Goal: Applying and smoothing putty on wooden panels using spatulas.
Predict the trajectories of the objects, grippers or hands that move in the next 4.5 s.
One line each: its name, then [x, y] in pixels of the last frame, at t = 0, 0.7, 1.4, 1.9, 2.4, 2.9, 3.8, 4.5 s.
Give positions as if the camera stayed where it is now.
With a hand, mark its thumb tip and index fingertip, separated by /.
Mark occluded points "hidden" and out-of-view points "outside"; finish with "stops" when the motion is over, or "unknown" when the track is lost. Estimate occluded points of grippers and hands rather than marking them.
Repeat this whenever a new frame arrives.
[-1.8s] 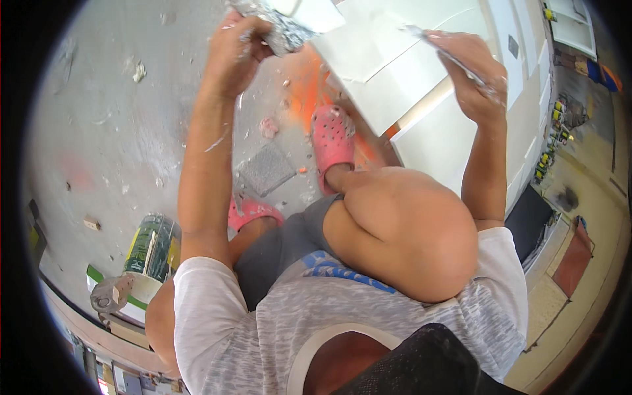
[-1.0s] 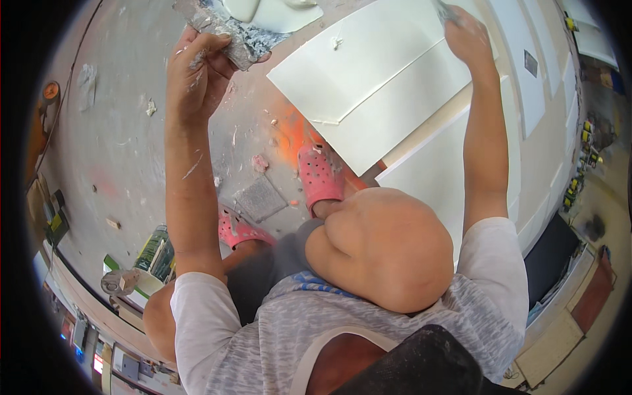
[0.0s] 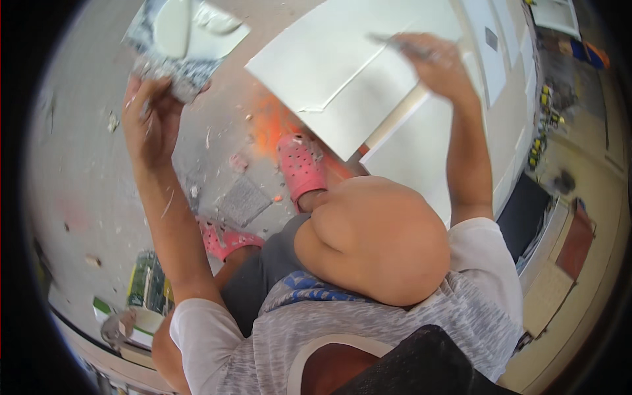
wide metal spatula loaded with putty: [184, 41] [201, 46] [194, 49] [188, 57] [191, 52] [185, 55] [181, 67] [195, 42]
smaller metal putty spatula: [400, 44] [446, 18] [471, 6] outside [455, 9] [469, 32] [410, 51] [377, 93]
left hand: [160, 79]/[165, 50] [184, 77]/[178, 50] [180, 79]/[173, 55] [175, 88]/[165, 63] [179, 85]/[170, 59] [169, 87]/[164, 62] [161, 101]/[161, 80] [171, 68]/[176, 44]
right hand: [406, 50]/[397, 41] outside [481, 10]/[470, 0] outside [472, 15]/[458, 6] [472, 24]/[477, 23] [406, 41]/[400, 30] [390, 102]/[384, 91]

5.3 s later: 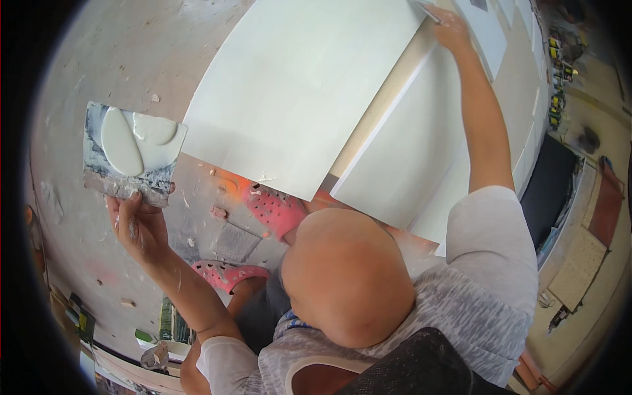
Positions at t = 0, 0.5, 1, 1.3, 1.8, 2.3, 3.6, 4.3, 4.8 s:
wide metal spatula loaded with putty: [131, 151] [125, 184] [130, 163] [139, 172] [135, 219] [130, 176] [146, 173] [134, 195] [137, 204]
smaller metal putty spatula: [427, 12] [425, 6] [397, 30] [376, 50] [331, 98] [389, 95] [445, 15] [438, 4] [391, 71]
left hand: [133, 196]/[117, 161] [132, 222]/[114, 192] [130, 210]/[117, 175] [138, 224]/[124, 188] [127, 226]/[122, 210] [126, 212]/[118, 185] [144, 225]/[125, 191] [142, 238]/[122, 205] [140, 245]/[124, 209]
right hand: [442, 17]/[430, 3] [446, 14]/[427, 0] outside [421, 11]/[417, 5] [344, 112]/[340, 98] [402, 107]/[397, 85] [447, 17]/outside outside [385, 70]/[389, 68]

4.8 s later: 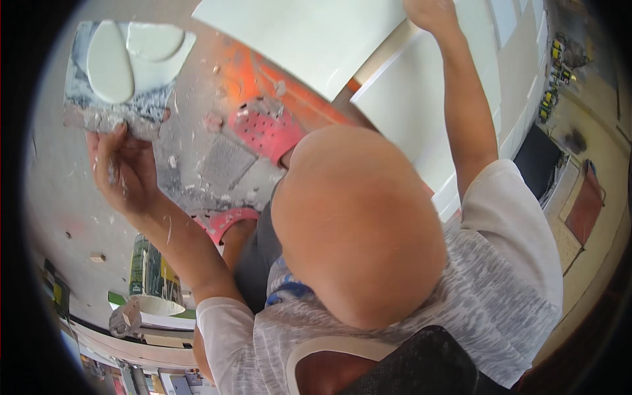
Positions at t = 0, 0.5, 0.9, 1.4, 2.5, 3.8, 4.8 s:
wide metal spatula loaded with putty: [126, 76] [146, 72] [208, 29] outside hidden [117, 53] [128, 80]
smaller metal putty spatula: [419, 6] [324, 108] [333, 26] outside hidden outside outside
left hand: [115, 128]/[108, 88] [127, 92]/[127, 71] [190, 72]/[184, 48] outside unknown
right hand: [414, 4]/[416, 4] [338, 112]/[333, 101] [368, 46]/[338, 22] outside unknown

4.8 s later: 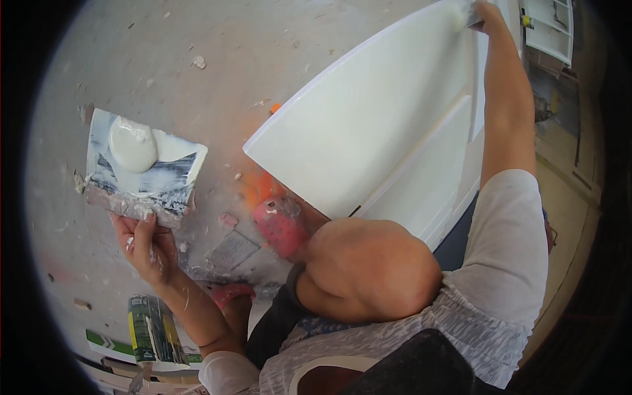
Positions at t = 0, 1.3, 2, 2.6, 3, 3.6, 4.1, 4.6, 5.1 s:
wide metal spatula loaded with putty: [143, 166] [149, 173] [139, 190] [151, 182] [149, 191] [151, 176] [147, 182] [146, 216] [209, 237]
smaller metal putty spatula: [472, 15] [409, 38] [459, 29] [352, 56] [364, 44] [381, 26] [347, 45] [230, 154] [356, 175]
left hand: [148, 219]/[122, 184] [153, 232]/[124, 182] [149, 242]/[119, 206] [162, 242]/[126, 203] [157, 246]/[118, 196] [154, 230]/[125, 190] [148, 228]/[124, 189] [150, 246]/[117, 204] [234, 277]/[174, 251]
right hand: outside/[472, 3] [416, 44]/[413, 34] [463, 17]/[459, 18] [362, 69]/[353, 48] outside [365, 3]/outside [328, 24]/[332, 14] [262, 141]/[225, 135] [396, 171]/[392, 146]

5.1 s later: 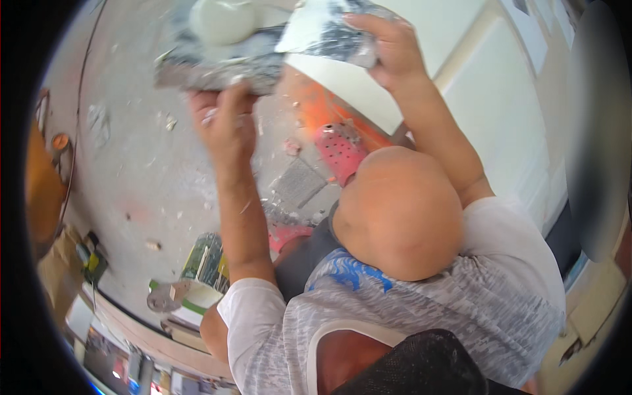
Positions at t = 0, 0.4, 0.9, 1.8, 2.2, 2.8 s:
wide metal spatula loaded with putty: [225, 41] [253, 37] [257, 30] [226, 30] [237, 66] [247, 65]
smaller metal putty spatula: [331, 32] [335, 18] outside outside [490, 11] hidden
left hand: [238, 79]/[210, 57] [272, 79]/[251, 52] [248, 77]/[237, 36] [223, 71]/[199, 41] [231, 98]/[214, 70] [243, 94]/[226, 70]
right hand: [355, 19]/[350, 9] [351, 7]/outside [383, 14]/outside [487, 14]/[466, 1] outside/[491, 1] [500, 0]/outside

